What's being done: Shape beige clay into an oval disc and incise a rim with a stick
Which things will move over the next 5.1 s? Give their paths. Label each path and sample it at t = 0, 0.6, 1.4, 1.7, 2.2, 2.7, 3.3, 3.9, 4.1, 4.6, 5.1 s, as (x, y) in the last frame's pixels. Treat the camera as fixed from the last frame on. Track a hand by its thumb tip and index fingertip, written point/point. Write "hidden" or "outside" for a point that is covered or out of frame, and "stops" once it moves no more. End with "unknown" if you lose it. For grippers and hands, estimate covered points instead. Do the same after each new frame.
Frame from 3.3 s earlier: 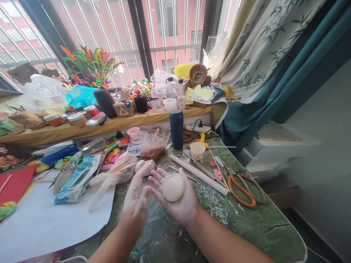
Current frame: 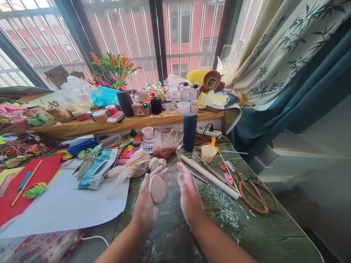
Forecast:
beige clay disc: (157, 188) (169, 189) (158, 189) (145, 183) (144, 182) (146, 181) (144, 182) (143, 182) (144, 181) (150, 180) (152, 182)
left hand: (157, 175)/(167, 169) (158, 173)/(175, 170) (146, 173)/(163, 170) (131, 173)/(146, 165) (135, 172)/(146, 166) (134, 172)/(146, 165) (132, 172)/(144, 165) (128, 172)/(144, 165) (130, 172)/(144, 165) (138, 168)/(153, 161) (145, 168)/(158, 166)
right hand: (178, 177)/(174, 166) (172, 181)/(173, 163) (185, 174)/(180, 168) (153, 201)/(148, 212) (157, 203)/(154, 192) (157, 212)/(163, 184) (154, 211)/(158, 187) (158, 240)/(158, 203) (167, 225)/(174, 189) (184, 205)/(184, 180) (202, 156)/(212, 144)

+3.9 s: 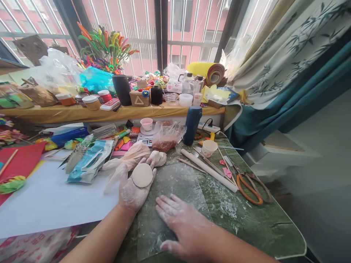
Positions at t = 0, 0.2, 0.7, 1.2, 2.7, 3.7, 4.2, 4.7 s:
beige clay disc: (142, 175) (143, 174) (151, 173) stops
left hand: (126, 164)/(143, 158) (127, 164)/(143, 157) (139, 161)/(153, 154) (144, 160)/(159, 159) (143, 159)/(156, 158) stops
right hand: (161, 234)/(158, 196) (169, 218)/(174, 182) (186, 198)/(185, 174) (202, 150)/(212, 139) (206, 143)/(206, 151) (180, 208)/(175, 194) (207, 148)/(208, 150) (201, 150)/(207, 155)

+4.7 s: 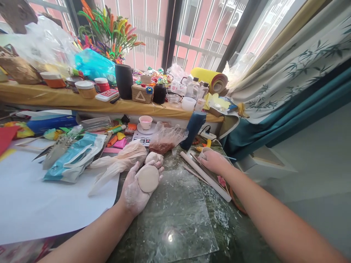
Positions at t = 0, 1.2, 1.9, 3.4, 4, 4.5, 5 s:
right hand: (199, 156)/(204, 162) outside/(150, 231) (193, 238)/(196, 202) (203, 157)/(202, 155) (199, 155)/(206, 159) (202, 156)/(200, 153) (168, 205)/(166, 184)

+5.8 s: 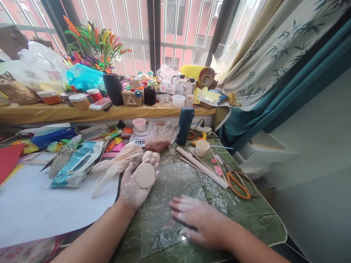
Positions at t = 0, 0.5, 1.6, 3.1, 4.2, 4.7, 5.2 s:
beige clay disc: (145, 175) (145, 174) (172, 183) (176, 188) (184, 183) (177, 183) (171, 185)
left hand: (135, 163)/(148, 157) (135, 162)/(148, 157) (175, 188)/(172, 165) (178, 198)/(174, 172) (173, 178)/(182, 182) (175, 183)/(173, 181) (171, 182)/(171, 178)
right hand: (180, 237)/(168, 213) (188, 179)/(180, 170) (185, 167)/(160, 165) (192, 163)/(167, 161) (204, 165)/(181, 154) (187, 169)/(176, 160) (179, 197)/(178, 169)

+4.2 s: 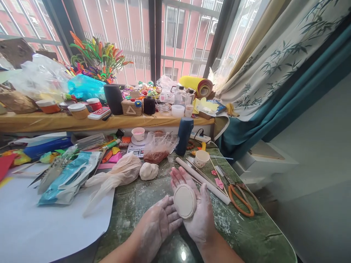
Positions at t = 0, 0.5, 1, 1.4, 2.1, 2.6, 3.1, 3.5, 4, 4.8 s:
beige clay disc: (185, 201) (178, 201) (171, 201) (170, 203) (171, 203) (172, 203) (173, 203) (171, 204) stops
pointed wooden sculpting stick: (191, 178) (191, 178) (191, 178) (191, 178) (191, 178) (191, 178) (191, 178) (191, 178) (183, 182) (195, 186)
left hand: (172, 195)/(182, 199) (175, 201)/(173, 198) (170, 199)/(170, 194) (172, 215)/(173, 190) (171, 219)/(169, 187) (174, 218)/(172, 186) (172, 218)/(176, 190) (170, 219)/(176, 192) (159, 218)/(164, 183) (165, 220)/(170, 188)
right hand: (206, 181)/(181, 168) (188, 185)/(176, 174) (179, 216)/(178, 183) (176, 219)/(173, 186) (184, 211)/(176, 190) (190, 205)/(181, 186) (191, 199)/(183, 184) (195, 194)/(191, 181) (189, 186)/(186, 178) (196, 188)/(195, 188)

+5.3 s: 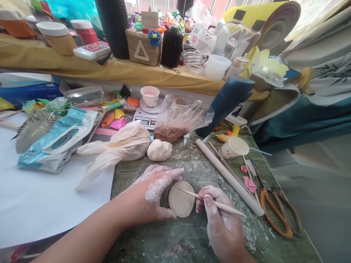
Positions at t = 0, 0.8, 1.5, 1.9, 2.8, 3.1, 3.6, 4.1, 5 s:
pointed wooden sculpting stick: (212, 202) (216, 210) (199, 206) (198, 217) (200, 227) (204, 230) (214, 235) (221, 234) (230, 210)
left hand: (174, 217)/(184, 173) (176, 218)/(185, 172) (177, 219)/(185, 172) (180, 217)/(187, 172) (179, 218)/(187, 173) (181, 218)/(187, 172) (177, 219)/(187, 173) (176, 218)/(186, 173) (174, 214)/(185, 172)
right hand: (206, 198)/(198, 199) (202, 202)/(196, 199) (188, 198)/(186, 202) (186, 208)/(183, 209) (188, 217)/(184, 218) (191, 219)/(186, 223) (199, 224)/(195, 232) (202, 223)/(203, 234) (216, 203)/(213, 217)

